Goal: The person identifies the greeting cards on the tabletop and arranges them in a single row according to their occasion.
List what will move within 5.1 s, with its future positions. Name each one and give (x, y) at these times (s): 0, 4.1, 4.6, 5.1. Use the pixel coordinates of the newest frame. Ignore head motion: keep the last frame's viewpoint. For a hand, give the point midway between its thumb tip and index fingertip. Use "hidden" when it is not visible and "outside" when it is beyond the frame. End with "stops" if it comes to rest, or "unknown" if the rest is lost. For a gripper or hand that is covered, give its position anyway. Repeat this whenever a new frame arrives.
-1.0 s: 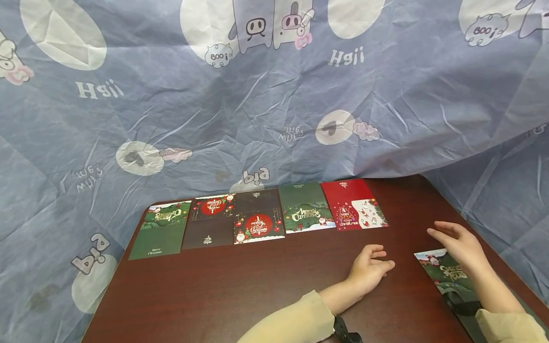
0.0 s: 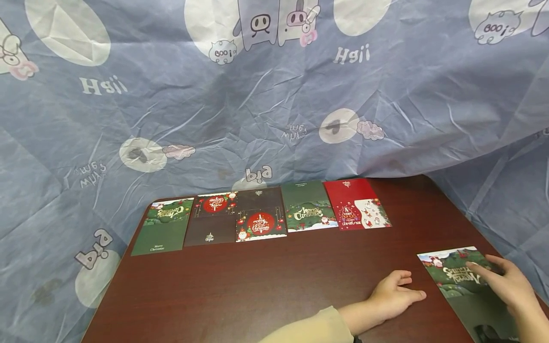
green Merry Christmas greeting card: (474, 293) (461, 296) (447, 285) (434, 270)
left hand: (426, 286) (428, 288) (418, 282) (403, 262)

